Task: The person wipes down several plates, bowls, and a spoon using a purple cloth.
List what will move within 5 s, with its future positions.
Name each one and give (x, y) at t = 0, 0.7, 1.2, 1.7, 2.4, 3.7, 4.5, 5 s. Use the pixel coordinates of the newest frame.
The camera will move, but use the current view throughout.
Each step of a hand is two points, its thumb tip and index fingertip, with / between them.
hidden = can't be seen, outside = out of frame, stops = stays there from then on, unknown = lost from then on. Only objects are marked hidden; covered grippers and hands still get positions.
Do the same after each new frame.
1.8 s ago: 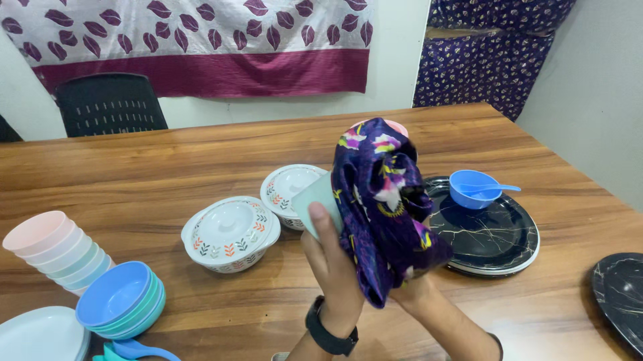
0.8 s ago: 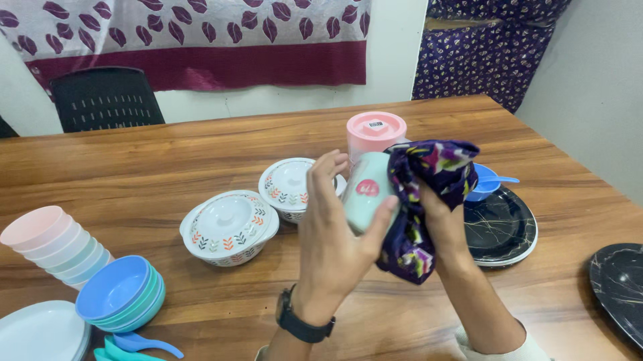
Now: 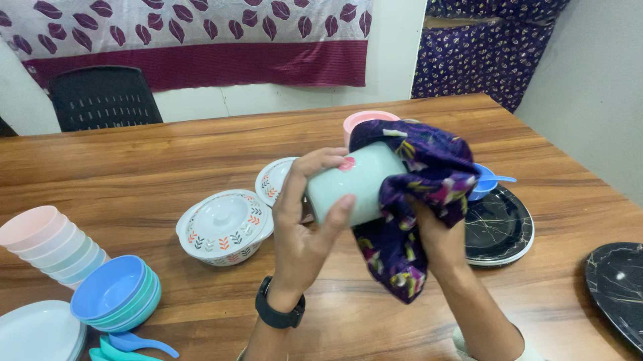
mint green plastic cup: (356, 185) (359, 218) (336, 215) (350, 215) (359, 218) (319, 212) (333, 224) (359, 261)
purple floral cloth: (420, 191) (401, 244) (363, 260) (395, 243) (403, 251) (364, 262) (362, 273) (410, 313)
left hand: (351, 197)/(338, 164) (350, 206)/(348, 185) (301, 177)/(332, 194) (335, 197)/(341, 180) (345, 202)/(342, 186) (290, 172)/(315, 186) (312, 185)/(316, 194) (348, 252)/(347, 221)
right hand: (406, 194)/(410, 175) (393, 199)/(375, 192) (358, 253)/(369, 237) (378, 207)/(374, 203) (385, 207)/(370, 203) (373, 272)/(366, 230) (364, 277)/(356, 229) (404, 243)/(396, 220)

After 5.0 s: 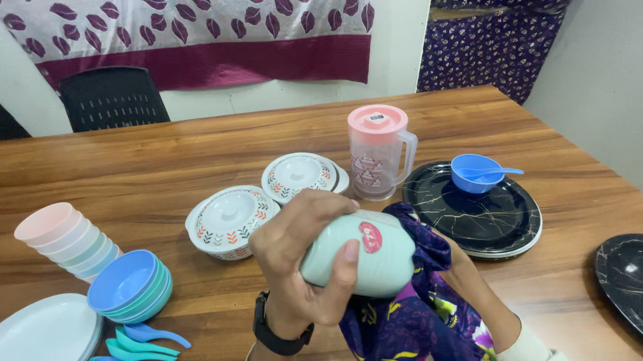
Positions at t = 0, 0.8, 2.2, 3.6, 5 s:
mint green plastic cup: (362, 253) (354, 182) (360, 164) (361, 134) (398, 172)
purple floral cloth: (414, 306) (402, 279) (424, 267) (335, 201) (454, 182)
left hand: (348, 242)/(346, 211) (362, 206)/(322, 133) (373, 210)/(354, 141) (352, 213)/(331, 174) (357, 194)/(382, 174)
right hand: (408, 236)/(400, 213) (418, 205)/(405, 193) (434, 203)/(415, 190) (348, 261)/(329, 198) (446, 186)/(442, 171)

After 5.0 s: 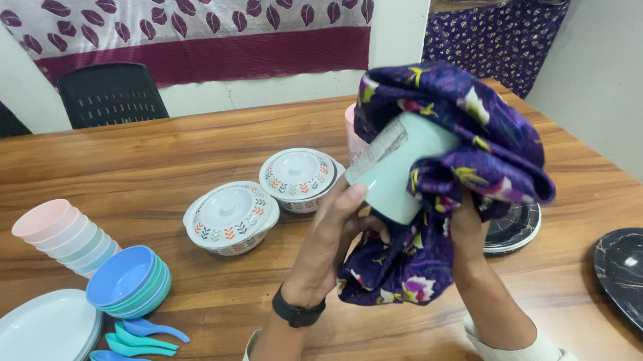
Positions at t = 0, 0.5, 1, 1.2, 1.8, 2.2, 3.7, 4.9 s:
mint green plastic cup: (400, 165) (361, 216) (380, 212) (388, 198) (335, 146) (224, 221) (18, 222) (18, 222)
purple floral cloth: (457, 175) (391, 205) (426, 207) (437, 196) (360, 234) (325, 245) (280, 255) (333, 256)
left hand: (357, 188)/(383, 167) (374, 231)/(356, 194) (353, 211)/(359, 182) (354, 199)/(367, 172) (354, 180)/(328, 135) (246, 243)/(214, 190) (213, 196)/(177, 162) (219, 164)/(230, 172)
right hand: (448, 180)/(444, 164) (380, 189)/(386, 168) (434, 171)/(407, 160) (444, 149)/(421, 142) (381, 176)/(360, 167) (346, 225)/(333, 226) (284, 258)/(288, 207) (414, 150)/(412, 126)

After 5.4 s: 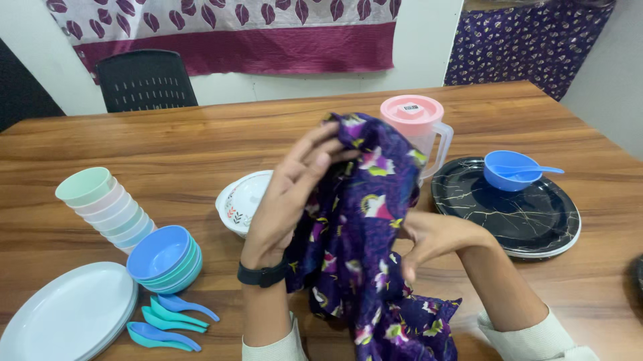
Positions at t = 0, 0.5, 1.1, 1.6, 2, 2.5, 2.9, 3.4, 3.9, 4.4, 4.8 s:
purple floral cloth: (362, 236) (431, 220) (366, 197) (364, 241) (389, 216) (391, 231) (383, 199) (361, 214) (380, 238) (368, 181) (400, 259)
left hand: (314, 148)/(325, 122) (389, 219)/(388, 224) (279, 143)/(281, 133) (296, 148)/(305, 134) (304, 171)/(300, 151) (310, 187)/(284, 128) (243, 144)/(245, 133) (189, 145)/(213, 146) (277, 166)/(274, 167) (223, 180)/(223, 156) (232, 245)/(238, 230)
right hand: (404, 279)/(359, 234) (481, 141)/(461, 137) (505, 125)/(475, 122) (429, 208)/(394, 201) (486, 120)/(489, 94) (464, 149)/(438, 123) (469, 127)/(517, 63) (538, 135)/(545, 119) (489, 142)/(481, 151) (610, 127)/(583, 111) (592, 227)/(564, 227)

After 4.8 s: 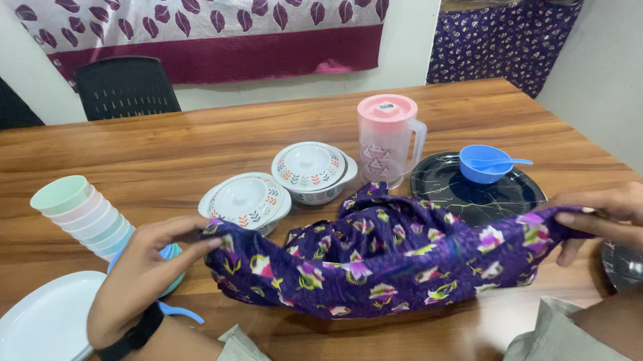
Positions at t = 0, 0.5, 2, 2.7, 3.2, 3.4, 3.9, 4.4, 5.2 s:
purple floral cloth: (382, 256) (367, 258) (374, 261) (414, 234) (388, 188) (371, 193) (356, 222) (365, 219) (364, 238)
left hand: (213, 249)/(218, 235) (267, 207)/(257, 202) (362, 235)/(353, 226) (433, 219)/(448, 219) (349, 162)/(355, 152) (334, 154)/(337, 151) (318, 177)/(312, 168) (337, 182)/(325, 180) (304, 176)/(284, 172)
right hand: (563, 215)/(539, 216) (449, 187)/(446, 172) (402, 217)/(382, 209) (430, 181)/(427, 167) (486, 135)/(473, 120) (478, 123)/(443, 125) (421, 177)/(415, 153) (425, 190)/(425, 176) (423, 195)/(414, 185)

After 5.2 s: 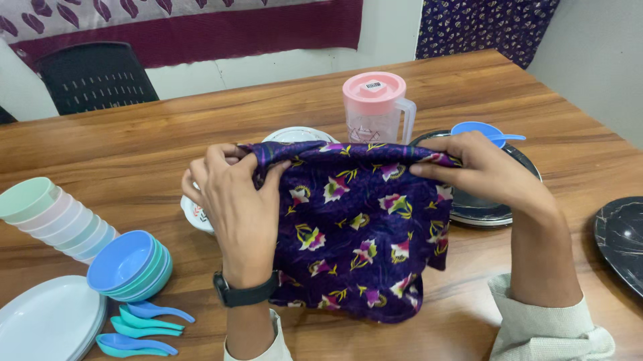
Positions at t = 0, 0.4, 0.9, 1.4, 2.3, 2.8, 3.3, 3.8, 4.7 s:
purple floral cloth: (352, 226) (374, 198) (378, 239) (373, 241) (378, 253) (340, 266) (336, 260) (352, 186) (371, 276)
left hand: (285, 163)/(263, 160) (297, 164)/(285, 171) (311, 171)/(285, 188) (378, 243)/(373, 219) (292, 241)/(292, 230) (294, 250)/(293, 241) (313, 254)/(313, 244) (326, 212)/(329, 196) (338, 297)/(369, 279)
right hand: (412, 178)/(403, 168) (439, 160)/(431, 143) (415, 175)/(416, 163) (423, 224)/(439, 213) (415, 222)/(423, 192) (305, 263)/(303, 238) (377, 236)/(378, 221) (393, 191)/(380, 180) (423, 296)/(387, 274)

